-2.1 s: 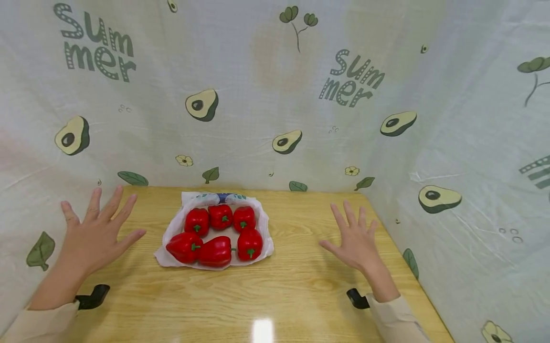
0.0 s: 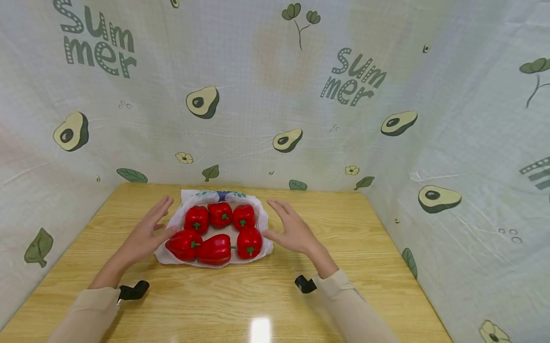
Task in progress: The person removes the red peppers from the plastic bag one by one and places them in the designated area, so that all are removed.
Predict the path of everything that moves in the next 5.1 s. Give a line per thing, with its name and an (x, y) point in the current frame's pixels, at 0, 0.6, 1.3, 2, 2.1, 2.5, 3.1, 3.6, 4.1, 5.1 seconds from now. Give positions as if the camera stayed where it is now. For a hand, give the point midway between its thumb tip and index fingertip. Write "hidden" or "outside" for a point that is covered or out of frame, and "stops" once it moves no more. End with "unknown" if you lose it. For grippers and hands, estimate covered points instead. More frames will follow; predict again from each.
left hand: (172, 214) (177, 225) (177, 230) (175, 231) (175, 231) (174, 234) (172, 238) stops
right hand: (266, 218) (255, 226) (248, 235) (245, 244) (244, 245) (245, 248) (247, 247) (247, 248) (246, 248) (257, 238)

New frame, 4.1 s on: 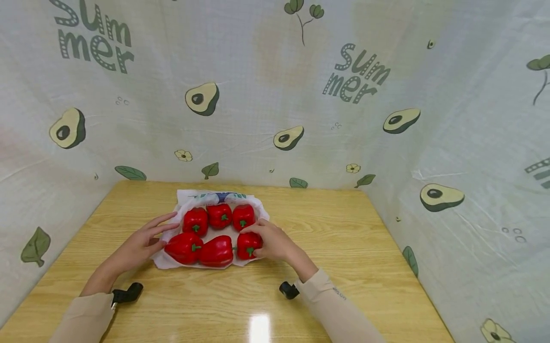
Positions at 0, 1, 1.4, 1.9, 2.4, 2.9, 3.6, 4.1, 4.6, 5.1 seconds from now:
red bell pepper: (249, 245) (259, 237) (275, 225) (289, 215) (294, 211) (295, 209) (291, 210) stops
right hand: (247, 247) (258, 237) (275, 226) (290, 216) (295, 212) stops

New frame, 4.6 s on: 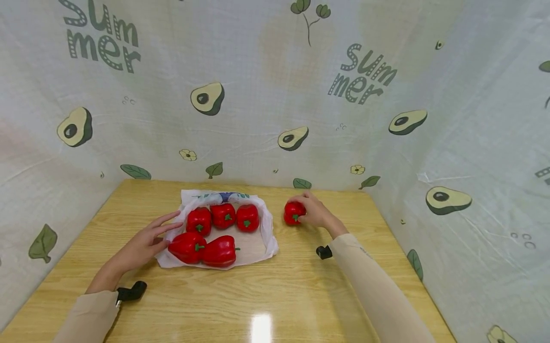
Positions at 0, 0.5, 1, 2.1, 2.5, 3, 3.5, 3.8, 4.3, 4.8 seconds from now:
right hand: (295, 212) (295, 212) (296, 213) (273, 213) (258, 221) (239, 233) (227, 246) (224, 253) (219, 260) (220, 259)

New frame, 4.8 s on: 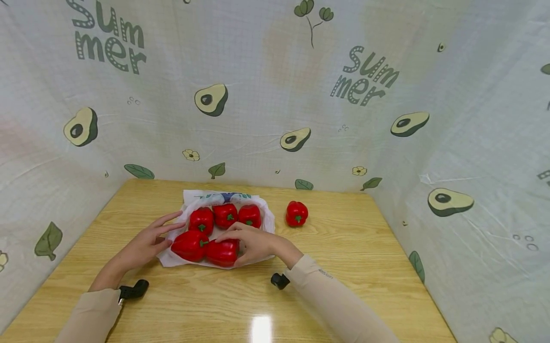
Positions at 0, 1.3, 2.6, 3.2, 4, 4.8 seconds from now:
red bell pepper: (223, 252) (224, 251) (248, 239) (280, 230) (317, 228) (333, 222)
right hand: (222, 258) (225, 253) (250, 243) (283, 234) (323, 232) (340, 225)

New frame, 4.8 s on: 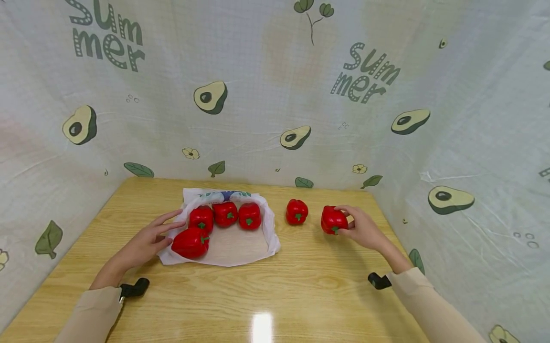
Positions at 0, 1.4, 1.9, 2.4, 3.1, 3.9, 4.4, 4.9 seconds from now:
red bell pepper: (333, 220) (325, 213) (322, 214) stops
right hand: (340, 224) (331, 214) (327, 215) (326, 215) (327, 215) (308, 212) (274, 219) (242, 224)

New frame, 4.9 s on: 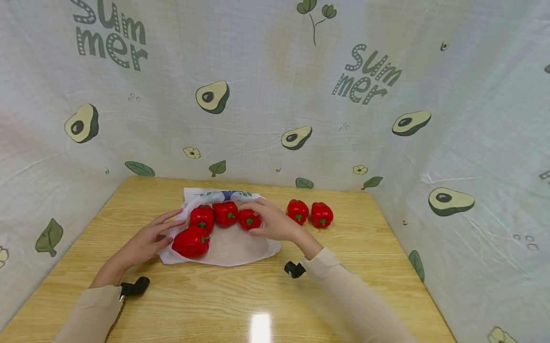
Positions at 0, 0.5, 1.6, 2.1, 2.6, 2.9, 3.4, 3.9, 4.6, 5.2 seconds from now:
red bell pepper: (191, 243) (191, 243) (191, 243) (193, 246) (195, 248) (195, 251) (196, 252) (214, 245) (248, 233) (279, 229)
right hand: (243, 224) (212, 235) (190, 245) (192, 249) (192, 254) (195, 255) (197, 254) (215, 247) (251, 235) (283, 231)

